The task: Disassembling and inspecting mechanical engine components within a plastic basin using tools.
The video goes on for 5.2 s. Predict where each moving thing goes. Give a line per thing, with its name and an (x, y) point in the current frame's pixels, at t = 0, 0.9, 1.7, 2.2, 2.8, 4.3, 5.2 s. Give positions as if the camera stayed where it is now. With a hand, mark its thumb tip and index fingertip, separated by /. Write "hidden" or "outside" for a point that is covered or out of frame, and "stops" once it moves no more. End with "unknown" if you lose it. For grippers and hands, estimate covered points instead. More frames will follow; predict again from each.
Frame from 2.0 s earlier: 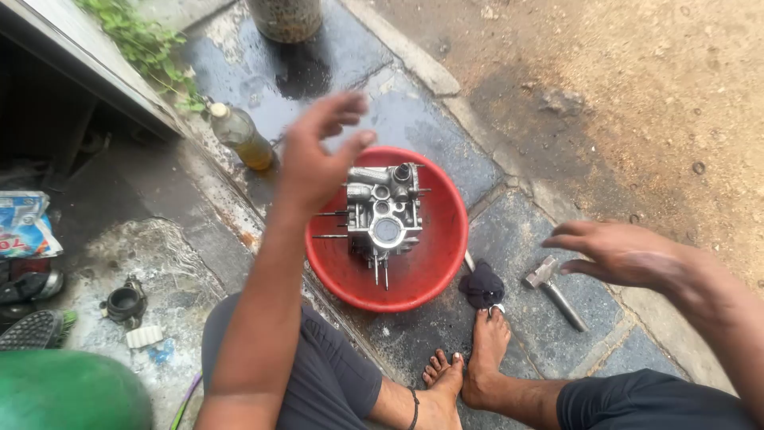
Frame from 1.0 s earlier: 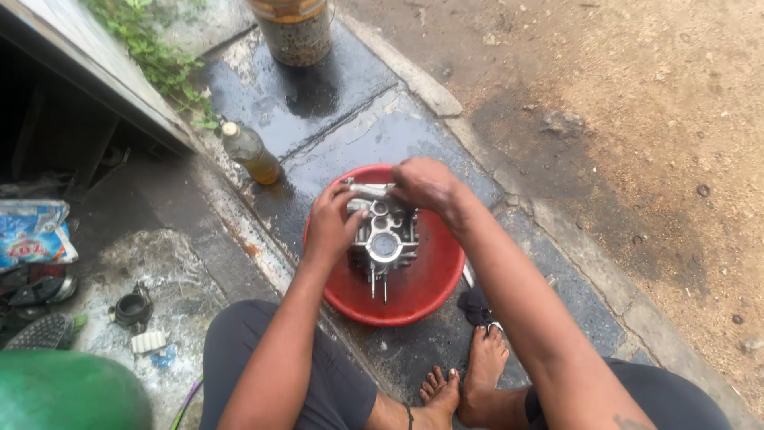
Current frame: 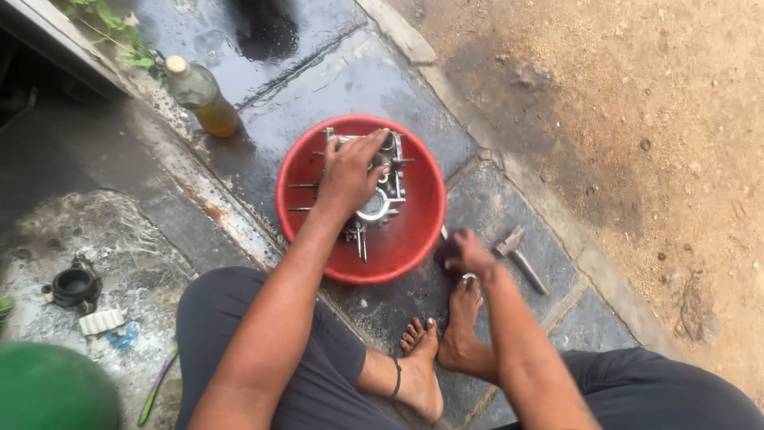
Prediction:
silver combination wrench: (451, 247) (463, 255) (467, 249) (493, 244) (441, 182) (441, 199) (474, 152)
black cloth with white lettering: (451, 254) (401, 327) stops
left hand: (386, 170)/(385, 129) (383, 165)/(382, 138) (391, 171)/(383, 132) (401, 163)/(404, 162) (387, 133)/(383, 119) (388, 135)/(398, 129) (337, 133)/(336, 131)
right hand: (449, 263)/(449, 236) (461, 255)/(466, 247) (460, 251)/(467, 245) (485, 238)/(488, 236) (434, 174)/(425, 159) (432, 183)/(421, 186) (478, 149)/(466, 145)

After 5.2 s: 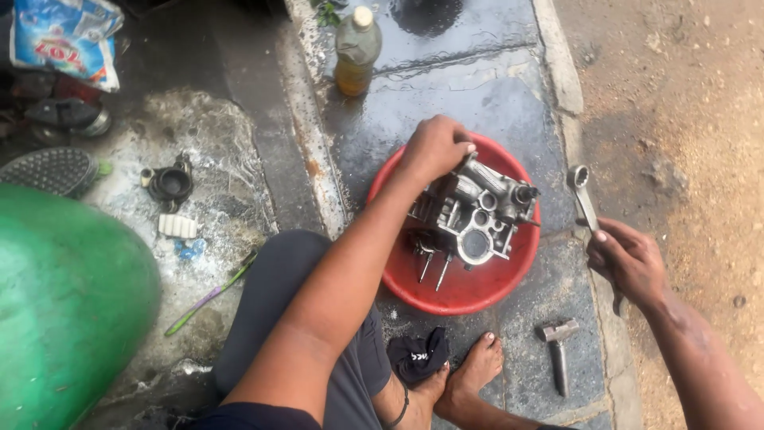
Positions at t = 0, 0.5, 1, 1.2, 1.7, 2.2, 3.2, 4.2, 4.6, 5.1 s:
metal engine cylinder head: (473, 211) (475, 210) (476, 205) (475, 205) (456, 197) stops
silver combination wrench: (599, 239) (593, 235) (585, 243) (581, 242) (588, 246) (586, 249) (584, 243) (584, 241) (579, 243) (575, 240)
left hand: (471, 146)/(469, 142) (453, 113)/(451, 119) (466, 145)/(466, 145) (460, 139)/(464, 138) (398, 110)/(391, 101) (443, 157)/(446, 155) (435, 161)/(440, 160) (426, 152)/(428, 148) (389, 90)/(394, 94) (431, 153)/(433, 145)
right hand: (598, 235)/(584, 222) (592, 234)/(584, 222) (585, 241)/(575, 230) (580, 243)/(569, 231) (587, 245)/(577, 229) (584, 250)/(576, 233) (583, 242)/(577, 225) (587, 244)/(578, 218) (580, 246)/(572, 220) (577, 241)/(569, 218)

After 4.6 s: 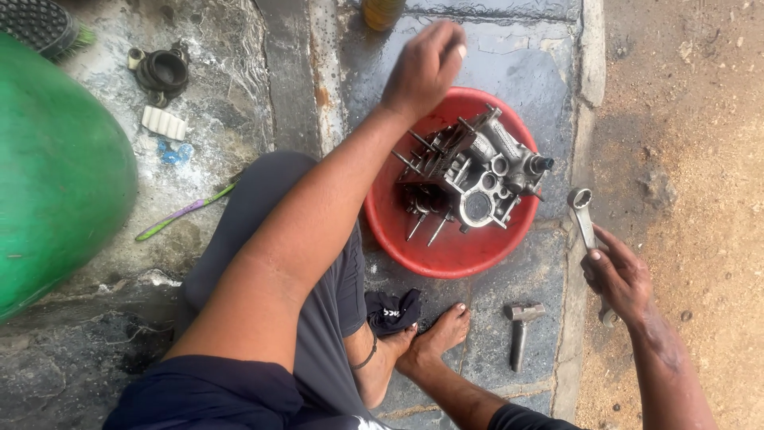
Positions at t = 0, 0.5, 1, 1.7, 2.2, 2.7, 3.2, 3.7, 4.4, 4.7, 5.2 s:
metal engine cylinder head: (473, 174) (473, 174) (473, 174) (473, 174) (473, 174) (482, 188) (481, 189) (484, 189) (487, 190) (483, 189) (481, 180)
silver combination wrench: (593, 252) (582, 247) (573, 245) (576, 240) (591, 241) (598, 239) (655, 234) (656, 257) (676, 261) (656, 250) (715, 273)
left hand: (457, 45)/(459, 52) (476, 126)/(480, 118) (477, 141)/(478, 136) (468, 114)/(461, 115) (565, 152)/(571, 136) (562, 165)/(568, 160) (559, 171)/(571, 163) (559, 176)/(590, 167) (565, 174)/(595, 165) (561, 174)/(588, 165) (561, 176)/(583, 168)
right hand: (594, 255)/(592, 228) (590, 250)/(586, 225) (579, 247)/(575, 223) (579, 244)/(576, 221) (568, 239)/(563, 211) (549, 237)/(540, 206) (585, 249)/(579, 222) (546, 259)/(539, 233) (573, 257)/(566, 229) (570, 253)/(567, 222) (653, 269)/(639, 261)

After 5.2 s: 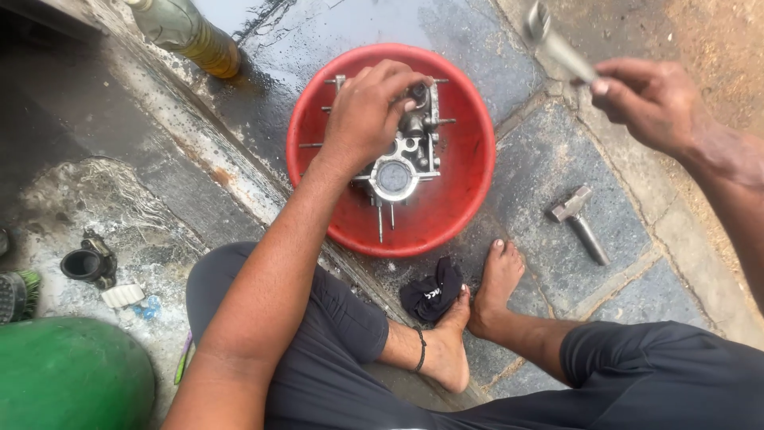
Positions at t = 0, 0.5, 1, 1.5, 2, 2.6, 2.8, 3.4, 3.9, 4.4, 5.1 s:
metal engine cylinder head: (392, 143) (395, 138) (391, 139) (391, 136) (371, 134) (384, 152) (390, 150) (379, 150) (385, 156) (389, 150) (394, 155)
silver combination wrench: (597, 81) (585, 273) (569, 291) (558, 310) stops
left hand: (413, 104)/(422, 80) (425, 111)/(430, 76) (425, 110)/(434, 82) (431, 110)/(424, 74) (380, 76)/(371, 56) (396, 108)/(395, 85) (408, 114)/(406, 87) (400, 98)/(396, 79) (406, 102)/(404, 83) (403, 101)/(402, 82) (409, 106)/(405, 87)
right hand: (601, 87)/(588, 88) (579, 281)/(581, 270) (551, 301)/(554, 299) (557, 312)/(559, 309) (550, 295)/(552, 289) (559, 303)/(557, 294) (596, 286)/(594, 277) (411, 121)/(424, 86) (415, 101)/(430, 101) (475, 61)/(473, 59) (426, 76)/(425, 71)

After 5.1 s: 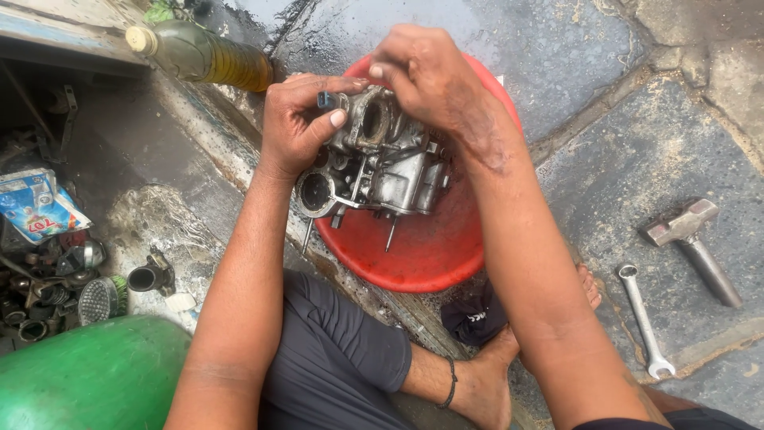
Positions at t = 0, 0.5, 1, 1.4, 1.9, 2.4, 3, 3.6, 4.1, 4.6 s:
metal engine cylinder head: (375, 158) (375, 156) (372, 161) (361, 160) (329, 181) (298, 199) (296, 218) (295, 234) stops
left hand: (346, 115)/(356, 88) (341, 118)/(354, 89) (342, 123)/(355, 94) (338, 122)/(352, 92) (340, 124)/(347, 94) (353, 153)/(351, 118) (320, 176)/(303, 168) (361, 161)/(364, 162) (241, 151)/(218, 140) (188, 120)/(192, 117)
right hand: (379, 69)/(375, 64) (394, 113)/(394, 99) (392, 104)/(387, 94) (421, 101)/(416, 100) (353, 165)/(349, 164) (524, 142)/(522, 142) (705, 186)/(728, 166) outside unknown

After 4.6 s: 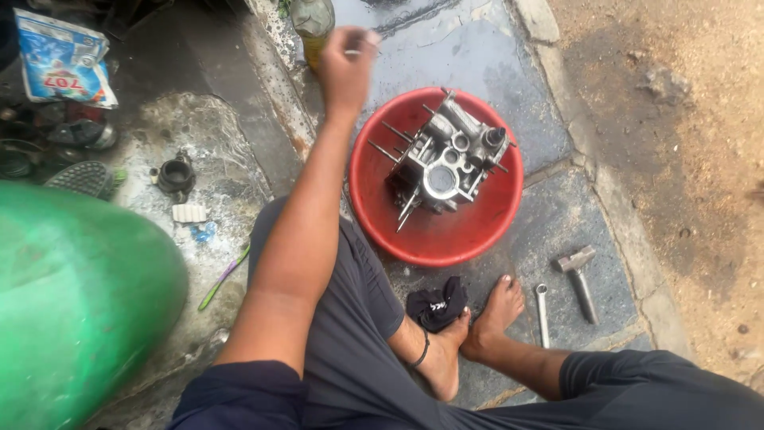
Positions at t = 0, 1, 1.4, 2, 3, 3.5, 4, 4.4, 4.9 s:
metal engine cylinder head: (449, 158) (421, 129) (422, 129) (427, 132) (419, 137) (417, 140) (415, 139) (418, 142) (421, 142)
left hand: (374, 38)/(365, 38) (411, 98)/(407, 83) (412, 106)/(414, 87) (419, 103)/(419, 102) (428, 104)/(428, 100) (417, 98)/(420, 102) (422, 100)/(420, 105) (427, 110)/(427, 107) (429, 107)/(432, 117)

